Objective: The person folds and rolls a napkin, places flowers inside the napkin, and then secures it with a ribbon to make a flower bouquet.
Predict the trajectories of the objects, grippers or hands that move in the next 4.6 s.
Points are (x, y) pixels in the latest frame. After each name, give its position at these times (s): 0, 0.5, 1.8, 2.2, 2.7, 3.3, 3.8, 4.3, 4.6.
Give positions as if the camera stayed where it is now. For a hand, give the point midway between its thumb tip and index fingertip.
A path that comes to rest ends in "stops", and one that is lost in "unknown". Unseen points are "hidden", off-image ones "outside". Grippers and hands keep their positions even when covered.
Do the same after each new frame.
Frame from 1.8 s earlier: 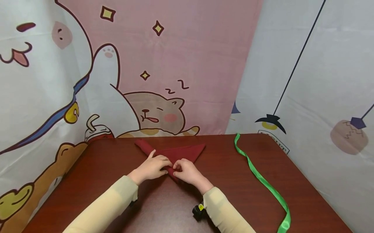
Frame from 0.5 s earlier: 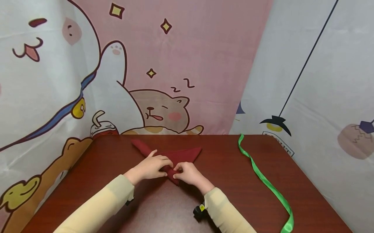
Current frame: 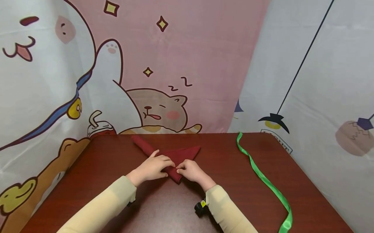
dark red cloth napkin: (162, 156) (162, 155) (155, 159) (155, 161) (156, 160) (157, 158) (158, 157) (160, 156) (161, 156)
right hand: (181, 171) (177, 177) (176, 178) (177, 176) (180, 173) (177, 175) (180, 172) (184, 169) (185, 168)

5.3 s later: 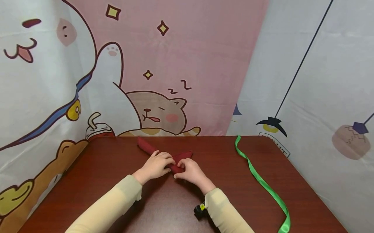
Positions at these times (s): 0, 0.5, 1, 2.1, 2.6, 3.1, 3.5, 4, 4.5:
right hand: (181, 173) (179, 175) (179, 174) (186, 169) (181, 173) (184, 172) (186, 168) (189, 166) (191, 163)

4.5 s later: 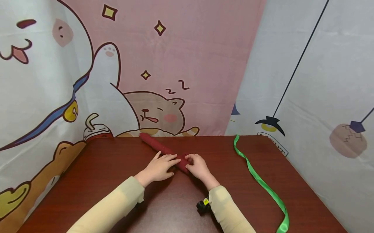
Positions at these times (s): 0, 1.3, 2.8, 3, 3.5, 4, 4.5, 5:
dark red cloth napkin: (164, 151) (165, 155) (167, 157) (168, 156) (169, 156) (170, 156) (170, 159) (173, 164)
left hand: (181, 168) (180, 175) (180, 174) (181, 173) (184, 171) (185, 170) (183, 169) (182, 175)
right hand: (190, 163) (187, 175) (194, 168) (195, 168) (197, 167) (193, 168) (189, 177) (187, 185)

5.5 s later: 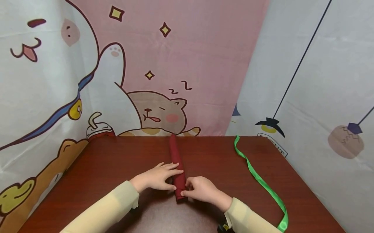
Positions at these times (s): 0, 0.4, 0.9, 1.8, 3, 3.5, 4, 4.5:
dark red cloth napkin: (178, 166) (178, 169) (179, 173) (179, 177) stops
green satin ribbon: (260, 181) (260, 181) (260, 181) (260, 181) (250, 171) (221, 157) (212, 167) (207, 165)
right hand: (189, 192) (189, 196) (189, 203) (229, 154) (244, 158) (225, 158) (205, 160) (196, 157)

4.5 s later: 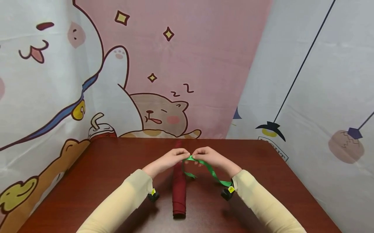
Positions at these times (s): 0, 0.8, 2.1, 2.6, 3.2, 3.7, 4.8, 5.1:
green satin ribbon: (207, 166) (198, 162) (176, 155) (177, 157) (177, 159) (178, 161) (177, 155) (179, 146)
left hand: (194, 157) (182, 157) (149, 154) (144, 156) (140, 156) (140, 163) (138, 153) (142, 145)
right hand: (197, 159) (193, 157) (210, 156) (214, 157) (222, 159) (223, 160) (224, 156) (223, 149)

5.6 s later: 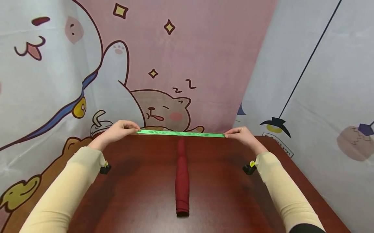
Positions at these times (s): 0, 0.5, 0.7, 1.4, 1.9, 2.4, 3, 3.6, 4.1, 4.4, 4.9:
green satin ribbon: (181, 133) (180, 139) (180, 139) (180, 134) (181, 136) (180, 136) (180, 138) (180, 141) (180, 143) (180, 144) (180, 146)
left hand: (143, 131) (143, 137) (144, 136) (150, 131) (152, 133) (152, 135) (152, 138) (152, 142) (152, 144) (151, 145) (151, 147)
right hand: (229, 135) (224, 141) (223, 140) (219, 138) (217, 139) (215, 138) (215, 139) (215, 141) (216, 143) (216, 145) (217, 147)

